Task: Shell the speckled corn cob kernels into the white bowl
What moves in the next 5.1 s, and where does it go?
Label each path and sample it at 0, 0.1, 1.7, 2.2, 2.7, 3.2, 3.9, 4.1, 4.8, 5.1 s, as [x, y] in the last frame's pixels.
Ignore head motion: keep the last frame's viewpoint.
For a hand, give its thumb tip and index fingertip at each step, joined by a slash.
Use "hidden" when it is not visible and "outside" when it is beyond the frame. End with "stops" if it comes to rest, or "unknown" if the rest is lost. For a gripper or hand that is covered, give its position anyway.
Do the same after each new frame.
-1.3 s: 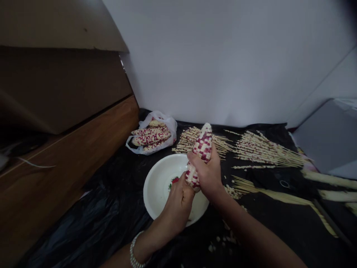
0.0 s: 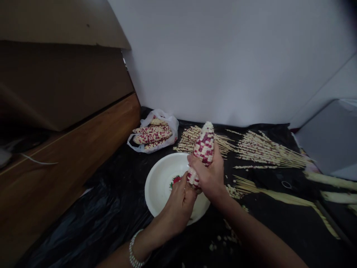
purple and white speckled corn cob: [201, 156] [202, 157] [200, 158] [203, 158] [201, 159] [199, 159] [198, 159] [197, 158] [205, 157] [228, 145]
right hand: [190, 155]/[199, 148] [191, 152]/[198, 147] [189, 154]/[196, 148] [196, 151]/[198, 150] [192, 154]/[196, 149] [190, 155]/[194, 153] [188, 155]/[195, 150] [187, 156]/[193, 150] [198, 148]/[201, 149] [220, 136]/[222, 132]

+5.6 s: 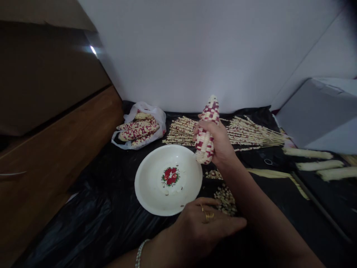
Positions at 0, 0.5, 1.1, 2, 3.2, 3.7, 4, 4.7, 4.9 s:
purple and white speckled corn cob: [208, 131] [197, 136] [186, 145] [184, 147] [184, 148] [179, 147] [181, 151] stops
left hand: [224, 230]/[250, 224] [169, 160]/[176, 163] [180, 166]/[185, 161] [180, 182]/[188, 163] [185, 168]/[188, 167] [180, 176]/[181, 164] [175, 175]/[180, 173] [184, 167]/[184, 168] [181, 171]/[184, 165]
right hand: [198, 122]/[201, 118] [194, 119]/[190, 120] [177, 136]/[179, 136] [173, 139]/[177, 142] [173, 137]/[179, 140] [165, 146]/[175, 144] [171, 139]/[177, 143] stops

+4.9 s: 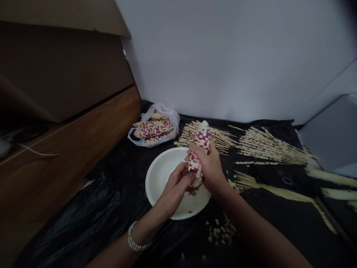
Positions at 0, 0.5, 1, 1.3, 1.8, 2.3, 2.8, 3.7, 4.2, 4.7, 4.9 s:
left hand: [196, 175]/[198, 169] [201, 175]/[198, 170] [188, 177]/[192, 163] [188, 176]/[192, 171] [194, 166]/[199, 171] [193, 175]/[198, 165] [189, 173]/[195, 169] [192, 175]/[187, 173] [192, 174]/[187, 172] [187, 177]/[188, 179] [186, 176]/[186, 177]

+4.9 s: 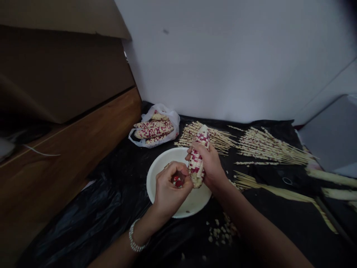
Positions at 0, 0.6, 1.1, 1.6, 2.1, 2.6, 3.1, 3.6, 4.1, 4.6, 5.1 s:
purple and white speckled corn cob: [199, 156] [203, 152] [198, 154] [196, 157] [200, 154] [199, 156] [198, 158] [200, 157] [201, 156] [200, 156] [192, 161]
left hand: [187, 176]/[187, 177] [192, 165]/[199, 163] [195, 172]/[199, 174] [189, 173]/[193, 180] [191, 163]/[198, 171] [192, 167]/[196, 171] [191, 172]/[195, 170] [192, 171]/[196, 170] [189, 168]/[197, 166] [194, 170]/[198, 169] [190, 170]/[196, 169]
right hand: [192, 142]/[195, 143] [196, 138]/[199, 140] [188, 144]/[195, 145] [186, 146]/[193, 146] [195, 141]/[198, 140] [193, 142]/[196, 140] [190, 144]/[194, 140] [193, 142]/[196, 140] [198, 142]/[198, 136] [194, 144]/[196, 138] [181, 151]/[186, 145]

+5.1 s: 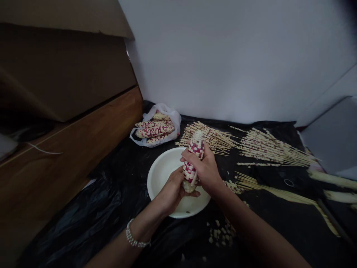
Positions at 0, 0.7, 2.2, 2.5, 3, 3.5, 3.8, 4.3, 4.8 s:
purple and white speckled corn cob: [193, 161] [197, 160] [202, 156] [201, 157] [196, 159] [202, 158] [199, 159] [194, 159] [198, 158]
left hand: [191, 170]/[197, 169] [191, 176]/[194, 179] [193, 167]/[200, 166] [195, 171]/[201, 167] [188, 178]/[193, 179] [193, 169]/[196, 180] [199, 173]/[198, 180] [192, 176]/[194, 180] [190, 166]/[194, 180]
right hand: [183, 151]/[188, 145] [187, 148]/[194, 145] [197, 139]/[202, 139] [195, 140]/[199, 138] [188, 146]/[195, 144] [195, 141]/[199, 140] [192, 142]/[197, 142] [186, 148]/[192, 145] [191, 145]/[197, 142]

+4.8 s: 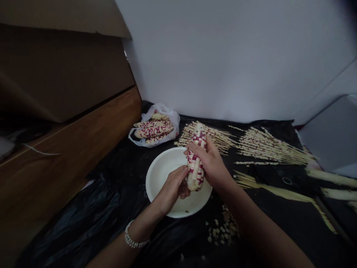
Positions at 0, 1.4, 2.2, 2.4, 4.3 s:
left hand: [188, 166]/[193, 179] [190, 181]/[193, 179] [191, 180]/[198, 176] [191, 169]/[196, 179] [193, 175]/[195, 166]

